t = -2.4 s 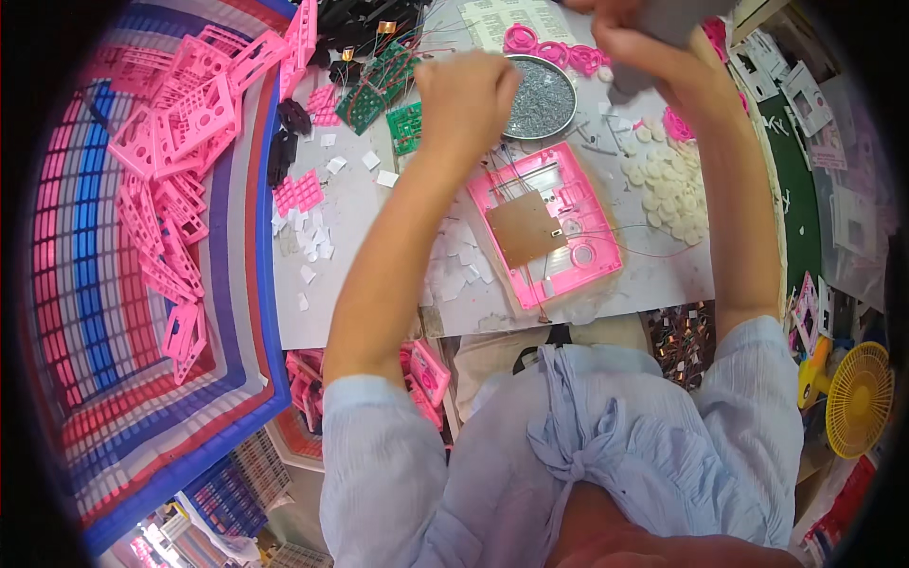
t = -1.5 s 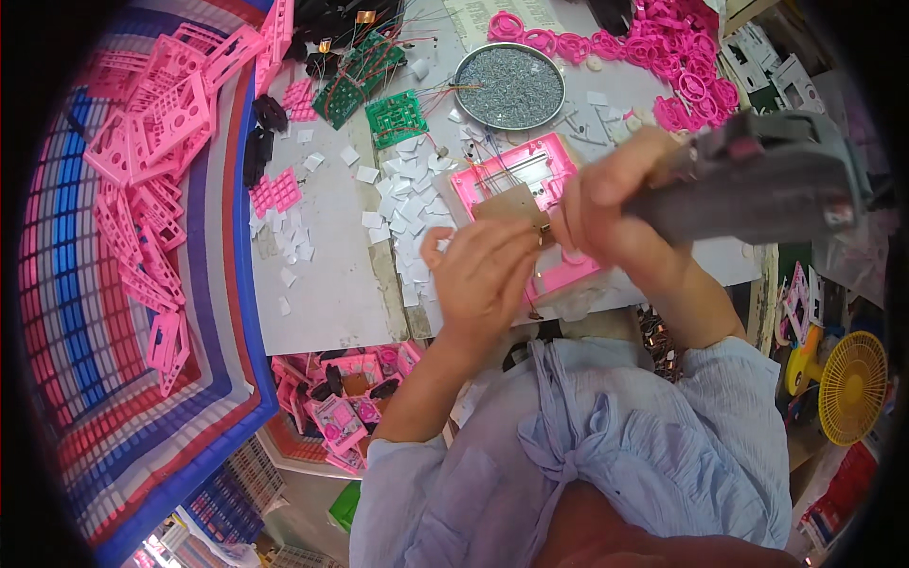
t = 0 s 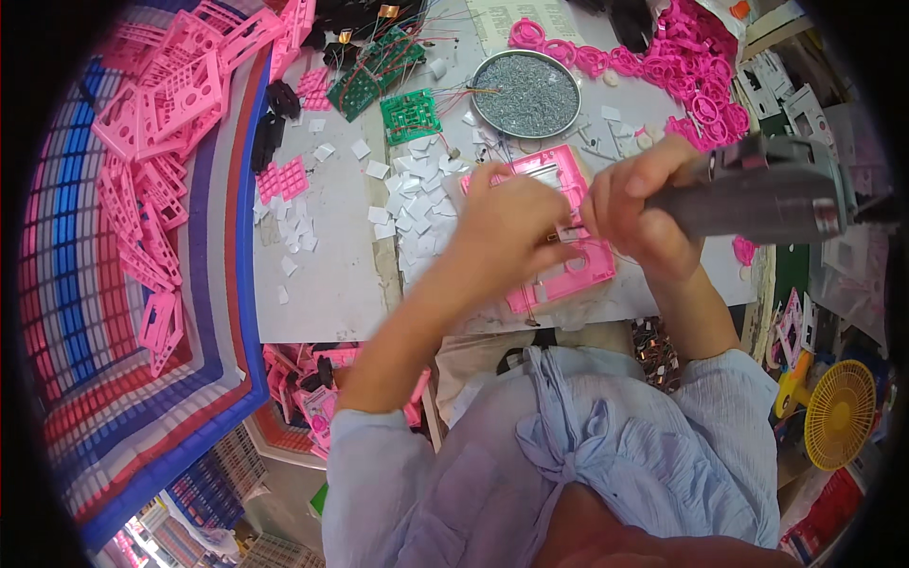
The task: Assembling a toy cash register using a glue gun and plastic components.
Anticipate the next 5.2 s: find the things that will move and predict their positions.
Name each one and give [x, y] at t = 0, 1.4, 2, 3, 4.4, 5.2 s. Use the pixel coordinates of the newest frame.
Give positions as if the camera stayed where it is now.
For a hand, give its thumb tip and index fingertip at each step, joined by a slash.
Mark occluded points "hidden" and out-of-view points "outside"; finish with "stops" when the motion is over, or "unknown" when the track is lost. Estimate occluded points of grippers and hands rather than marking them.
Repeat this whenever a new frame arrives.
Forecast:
grey electric screwdriver: [739, 196] [627, 249] [623, 169] [587, 96] stops
left hand: [562, 241]/[560, 226] [505, 235]/[494, 233] [501, 260]/[485, 241] [517, 268]/[510, 268] [509, 280]/[511, 270] [521, 281]/[520, 276]
right hand: [638, 227]/[633, 177] [513, 278]/[529, 253] [490, 224]/[504, 195] [534, 273]/[519, 239] [537, 267]/[542, 261] [545, 279]/[544, 268]

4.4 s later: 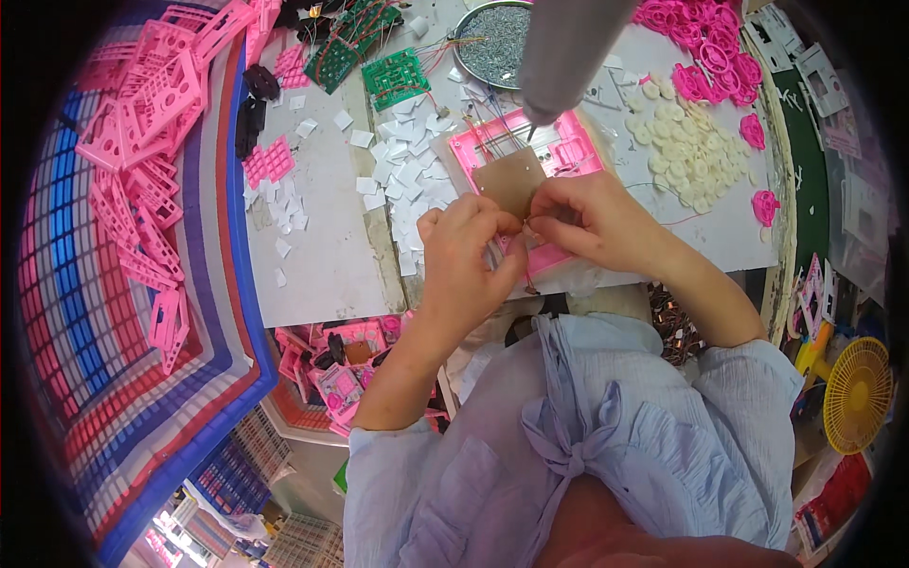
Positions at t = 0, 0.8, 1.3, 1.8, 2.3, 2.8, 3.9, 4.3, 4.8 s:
left hand: [511, 243]/[512, 231] [523, 242]/[523, 237] [524, 241]/[519, 240] [523, 242]/[517, 235] [536, 242]/[533, 235] [528, 240]/[526, 230] [521, 221]/[524, 205] [527, 231]/[527, 216] [525, 245]/[529, 235]
right hand: [539, 227]/[546, 221] [549, 239]/[548, 228] [550, 248]/[545, 232] [545, 244]/[538, 227] [549, 237]/[544, 224] [556, 229]/[554, 218] [552, 248]/[546, 234] [559, 246]/[553, 233] [561, 261]/[548, 245]

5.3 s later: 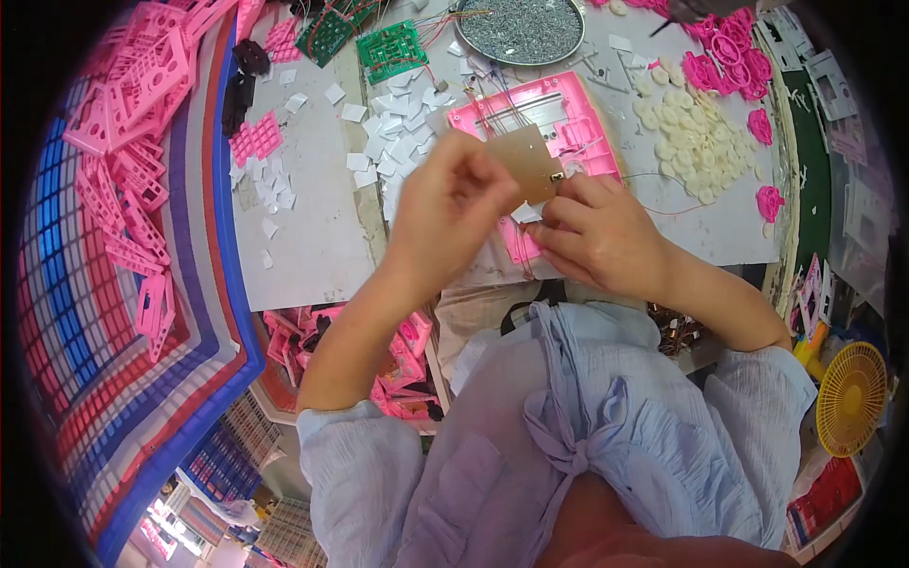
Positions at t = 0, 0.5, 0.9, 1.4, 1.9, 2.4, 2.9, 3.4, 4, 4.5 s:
left hand: [503, 190]/[486, 176] [516, 226]/[502, 207] [531, 239]/[517, 221] [524, 255]/[491, 216] [488, 252]/[472, 222] [487, 205]/[492, 184] [494, 199]/[501, 172] [538, 230]/[514, 151] [569, 248]/[576, 231] [557, 256]/[592, 231]
right hand: [554, 255]/[547, 236] [561, 258]/[548, 240] [574, 266]/[556, 237] [569, 258]/[544, 228] [556, 250]/[540, 221] [550, 269]/[525, 224] [553, 257]/[534, 215] [576, 236]/[553, 200] [624, 237]/[623, 226] [616, 233]/[620, 219]

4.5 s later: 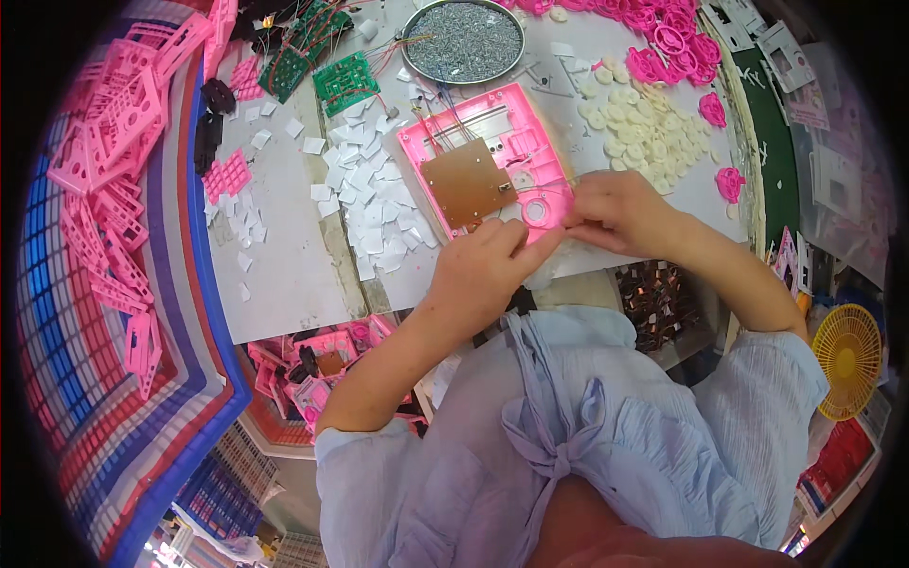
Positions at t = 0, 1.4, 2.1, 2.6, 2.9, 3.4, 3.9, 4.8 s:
left hand: [517, 263]/[549, 234] [462, 143]/[460, 131] [468, 144]/[464, 139] [492, 154]/[490, 141] [475, 133]/[463, 121] [471, 129]/[467, 122] [474, 128]/[466, 124] [482, 133]/[474, 126]
right hand: [574, 233]/[576, 219] [499, 135]/[463, 122] [513, 156]/[509, 146] [521, 181]/[523, 172] [518, 172]/[520, 161] [505, 145]/[502, 135] [505, 144]/[506, 135] [520, 173]/[501, 153]

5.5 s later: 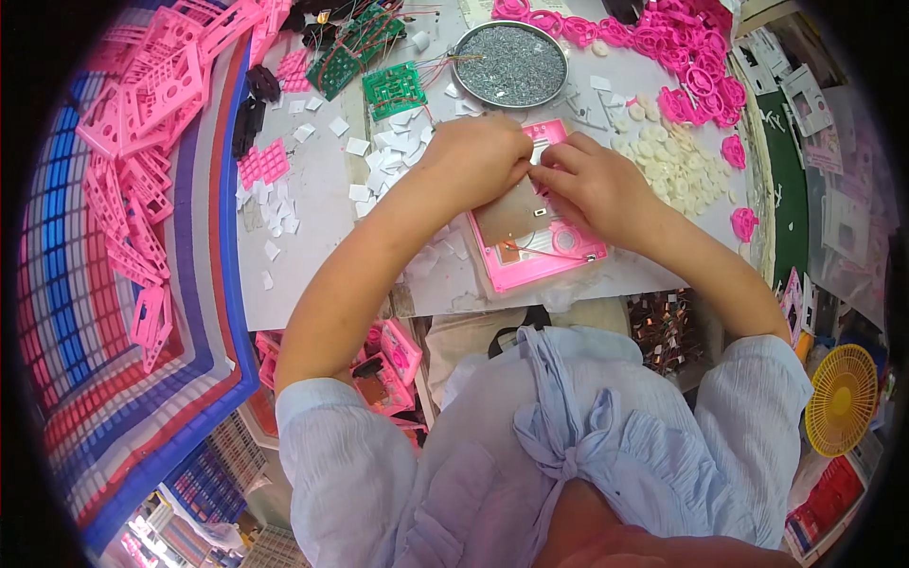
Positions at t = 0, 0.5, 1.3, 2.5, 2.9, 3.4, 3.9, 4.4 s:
black plastic holder: hidden hidden hidden hidden hidden [561, 181] [518, 202] [512, 217]
left hand: [520, 166]/[511, 158] [510, 114]/[502, 109] [495, 167]/[485, 147] [504, 184]/[503, 178] [485, 181]/[483, 177] [479, 178]/[478, 171] [488, 194]/[488, 182] [482, 205]/[489, 184]
right hand: [554, 196]/[538, 175] [567, 202]/[552, 181] [515, 161]/[514, 151] [550, 177]/[520, 142] [613, 10]/outside [601, 189]/[580, 140] [553, 213]/[512, 173] [553, 219]/[514, 193]

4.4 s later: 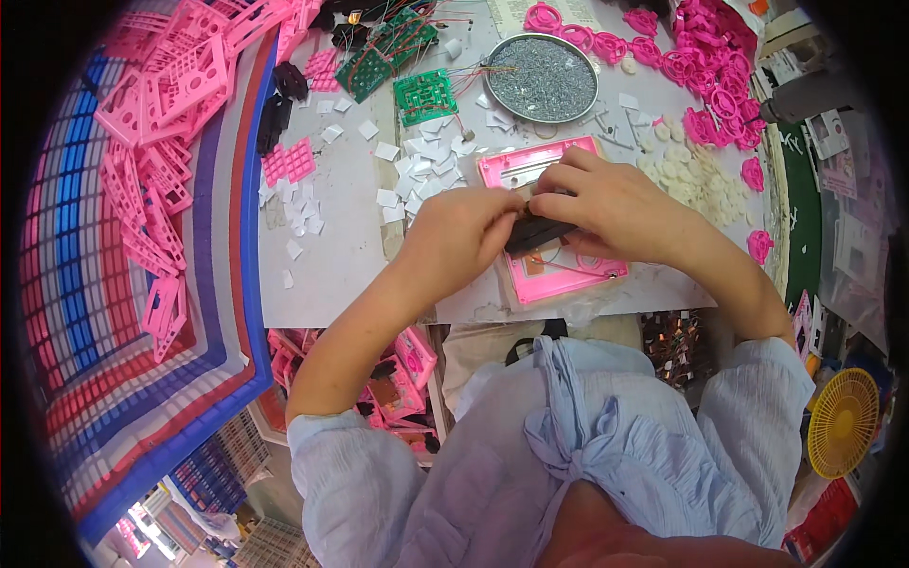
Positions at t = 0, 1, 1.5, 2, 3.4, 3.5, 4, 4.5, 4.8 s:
grey electric screwdriver: [812, 95] [812, 95] [812, 95] [812, 95] [721, 189] [718, 190] [701, 234] outside hidden
black plastic holder: [537, 230] [531, 237] [527, 231] [544, 222] [540, 225] [541, 227] [539, 235] [550, 188] [546, 164]
left hand: [511, 218]/[519, 198] [517, 212]/[512, 211] [519, 207]/[505, 196] [549, 89]/[539, 86] [532, 246]/[513, 213] [532, 247]/[517, 214] [542, 254]/[528, 217] [543, 234]/[493, 173] [537, 229]/[512, 169]
right hand: [579, 235]/[544, 209] [554, 261]/[548, 217] [553, 245]/[539, 208] unknown

